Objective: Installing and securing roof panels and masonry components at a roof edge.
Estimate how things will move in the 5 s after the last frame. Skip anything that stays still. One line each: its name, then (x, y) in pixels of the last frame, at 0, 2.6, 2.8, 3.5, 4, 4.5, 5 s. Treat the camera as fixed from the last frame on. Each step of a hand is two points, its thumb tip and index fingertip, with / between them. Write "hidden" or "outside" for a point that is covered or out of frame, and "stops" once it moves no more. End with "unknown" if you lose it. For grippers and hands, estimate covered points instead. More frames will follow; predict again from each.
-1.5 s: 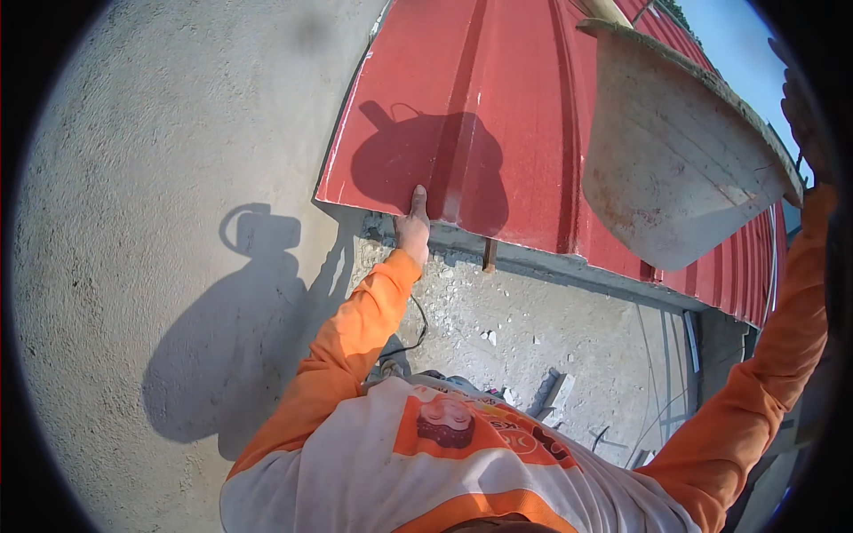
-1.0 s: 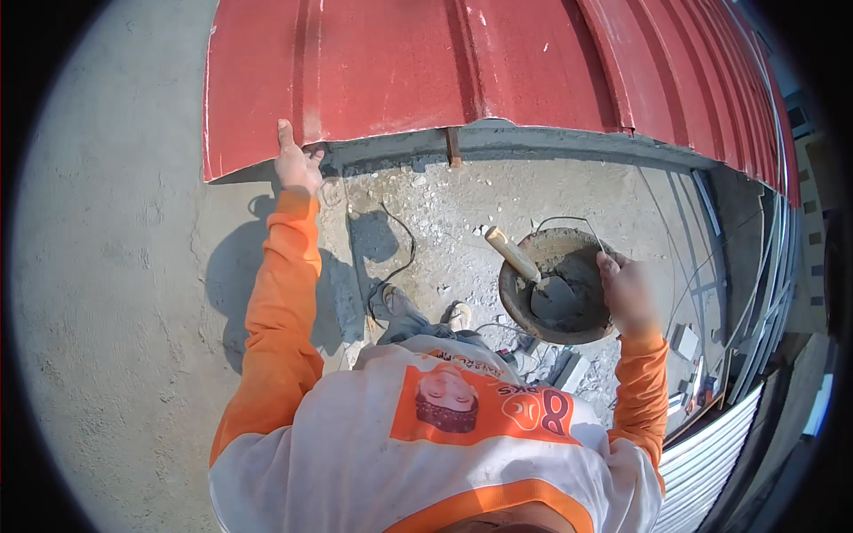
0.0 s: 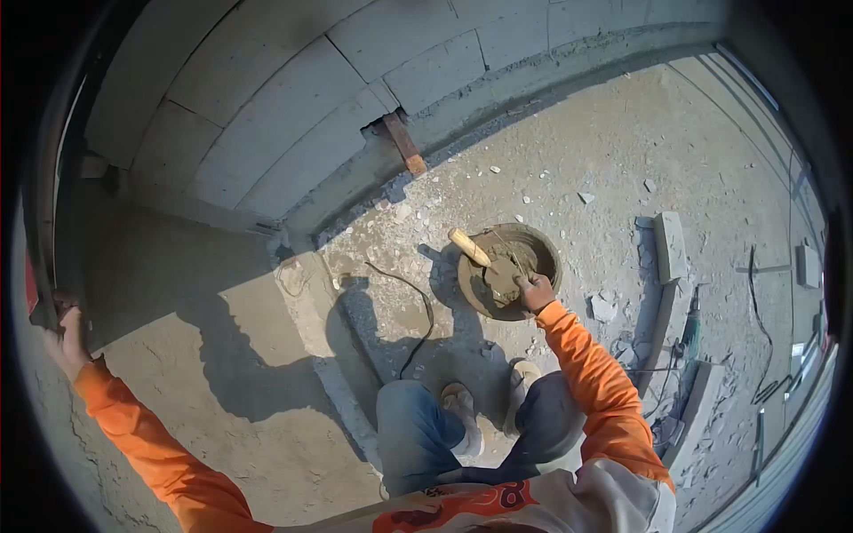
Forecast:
white lightweight concrete block: (670, 247) (558, 172) (326, 179) (154, 255) (123, 248) (116, 224) (115, 223)
left hand: (49, 291)/(51, 280) (50, 236)/(54, 217) (44, 279)/(45, 248) (148, 245)/(148, 254) (120, 263)/(114, 271) (78, 360)/(63, 371) (86, 339)/(63, 360)
right hand: (516, 278)/(522, 288) (554, 196)/(577, 182) (364, 214)/(377, 157) (192, 262)/(169, 231) (157, 265)/(151, 216) (144, 242)/(140, 198) (141, 241)/(137, 198)

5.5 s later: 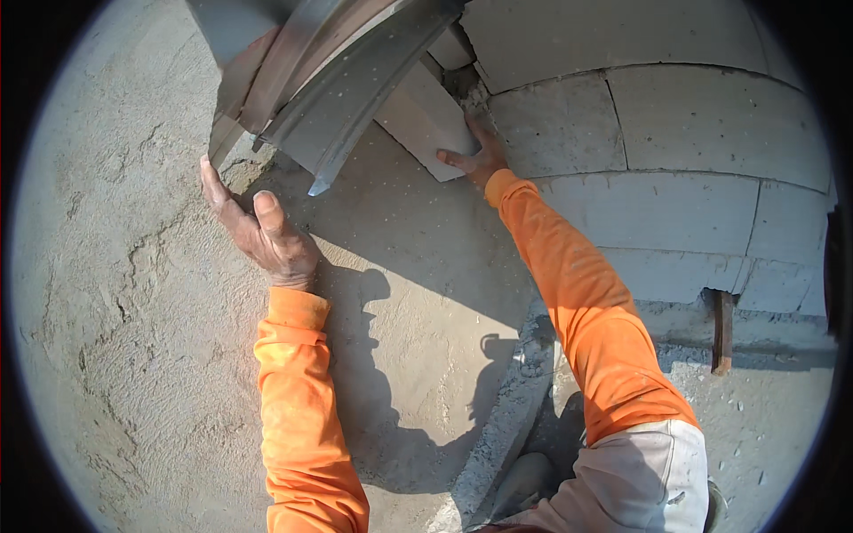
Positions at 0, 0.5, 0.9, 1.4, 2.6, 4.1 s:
white lightweight concrete block: (426, 120) (433, 128) (444, 150) (563, 380) (603, 472) (572, 443)
left hand: (264, 195)/(205, 163) (258, 188)/(215, 158) (246, 194)/(215, 157) (478, 360)/(429, 298) (586, 488)/(612, 444) (569, 461)/(549, 426)
right hand: (441, 156)/(470, 115) (439, 156)/(471, 119) (456, 195)/(489, 163) (589, 403)/(561, 398) outside unknown

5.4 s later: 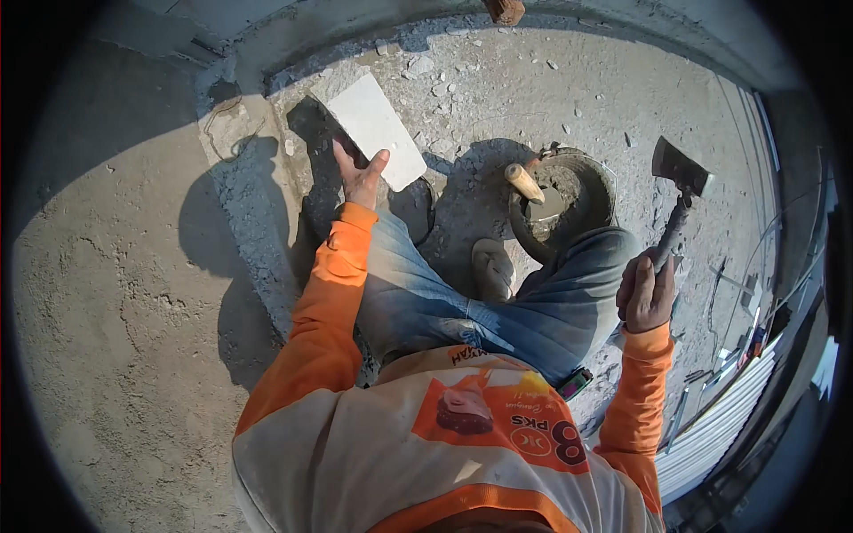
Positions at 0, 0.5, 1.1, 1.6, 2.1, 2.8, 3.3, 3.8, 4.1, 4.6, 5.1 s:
white lightweight concrete block: (372, 131) (381, 141) (392, 136) (400, 135) (389, 142) (387, 144) (382, 145) (377, 146) (384, 143) (380, 151) (376, 148)
small metal hatchet: (676, 213) (422, 141) (428, 123) (466, 67) (467, 63) (439, 161) (443, 142) (450, 96) (436, 129) (438, 118) (464, 96)
left hand: (387, 153)/(343, 138) (404, 168)/(349, 122) (361, 111)/(356, 120) (358, 128)/(346, 133) (351, 121)/(344, 133) (354, 115)/(344, 124) unknown
right hand: (644, 258)/(635, 260) (438, 177)/(453, 171) (432, 169)/(446, 172) (433, 145)/(441, 153) (451, 136)/(450, 150) (444, 192)/(452, 206) (454, 178)/(456, 197) (449, 142)/(450, 165) (434, 161)/(442, 176) (431, 141)/(434, 163) (450, 134)/(453, 158)

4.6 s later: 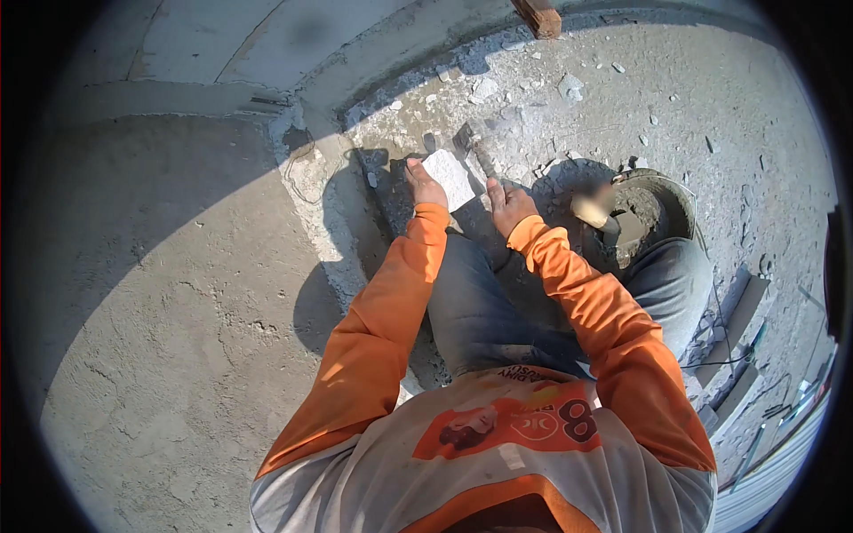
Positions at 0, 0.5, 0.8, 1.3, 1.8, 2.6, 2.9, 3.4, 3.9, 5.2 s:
white lightweight concrete block: (448, 179) (445, 174) (455, 170) (458, 172) (447, 176) (446, 176) (439, 176) (451, 171) (437, 176) (457, 199)
small metal hatchet: (480, 159) (489, 139) (499, 168) (506, 198) (504, 172) (485, 176) (513, 84) (486, 179) (480, 157) (550, 151)
left hand: (411, 148)/(410, 147) (413, 160)/(415, 156) (419, 161)/(414, 151) (426, 163)/(420, 155) (413, 159)/(417, 153) (413, 157)/(412, 156) (411, 155)/(419, 155) (428, 165)/(422, 155) (419, 168)/(416, 152) (426, 194)/(449, 191)
right hand: (488, 172)/(497, 190) (501, 168)/(511, 188) (510, 199)/(515, 205) (509, 224)/(519, 235) (510, 200)/(515, 216) (488, 188)/(499, 203) (500, 140)/(502, 150) (511, 183)/(508, 196) (488, 196)/(494, 206) (555, 182)/(561, 200)

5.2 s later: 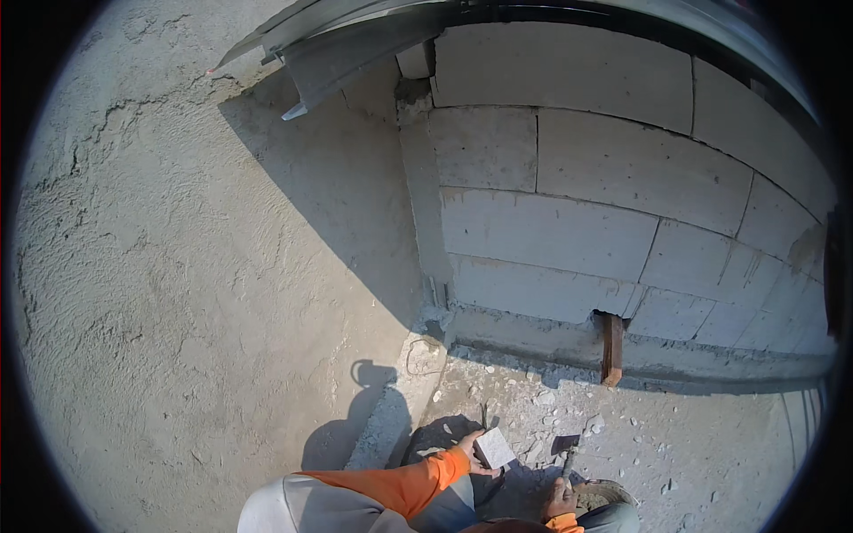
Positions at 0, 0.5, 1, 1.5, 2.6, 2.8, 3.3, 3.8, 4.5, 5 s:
white lightweight concrete block: (493, 449) (455, 269) (372, 149) (351, 131) (484, 439) (490, 434) (477, 421) (410, 301) (394, 103) (415, 75)
small metal hatchet: (566, 460) (566, 431) (566, 430) (555, 418) (543, 454) (540, 454) (540, 457) (517, 405) (523, 422) (506, 433)
left hand: (482, 431)/(491, 442) (446, 316)/(447, 279) (346, 177)/(359, 163) (306, 116)/(333, 117) (473, 412)/(470, 425) (504, 439)/(470, 428) (482, 415)/(448, 394) (444, 327)/(381, 305) (411, 111)/(359, 106) (418, 59)/(377, 51)
right hand: (556, 479)/(549, 493) (557, 452)/(547, 471) (557, 448)/(549, 467) (544, 440)/(540, 455) (526, 469)/(525, 483) (534, 472)/(537, 486) (528, 473)/(530, 488) (507, 430)/(509, 444) (513, 445)/(510, 451) (494, 453)/(495, 461)

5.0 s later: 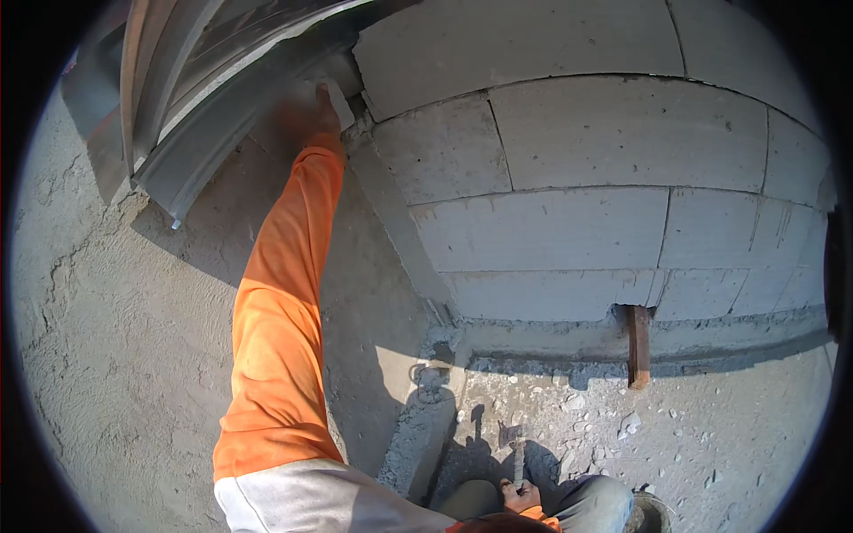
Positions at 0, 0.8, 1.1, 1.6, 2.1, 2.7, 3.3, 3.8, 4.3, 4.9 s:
trowel with wooden handle: hidden hidden hidden hidden hidden hidden (588, 508) outside (513, 234) (349, 115)
white lightweight concrete block: (327, 104) (332, 95) (331, 90) (331, 95) (437, 371) (385, 472) (366, 476) (370, 481) (361, 472) (365, 444)
left hand: (324, 86)/(278, 93) (337, 90)/(300, 73) (331, 87)/(296, 72) (337, 95)/(292, 89) (434, 380)/(409, 360) (363, 486)/(360, 451) (339, 496)/(335, 451) (348, 498)/(342, 454) (351, 492)/(342, 447) (357, 475)/(351, 427)
right hand: (504, 481)/(507, 488) (502, 483)/(511, 493) (499, 485)/(512, 494) (505, 483)/(514, 491) (503, 475)/(521, 468) (674, 520)/(676, 519) (600, 499)/(600, 503) outside (593, 273)/(585, 226) (364, 89)/(361, 90)

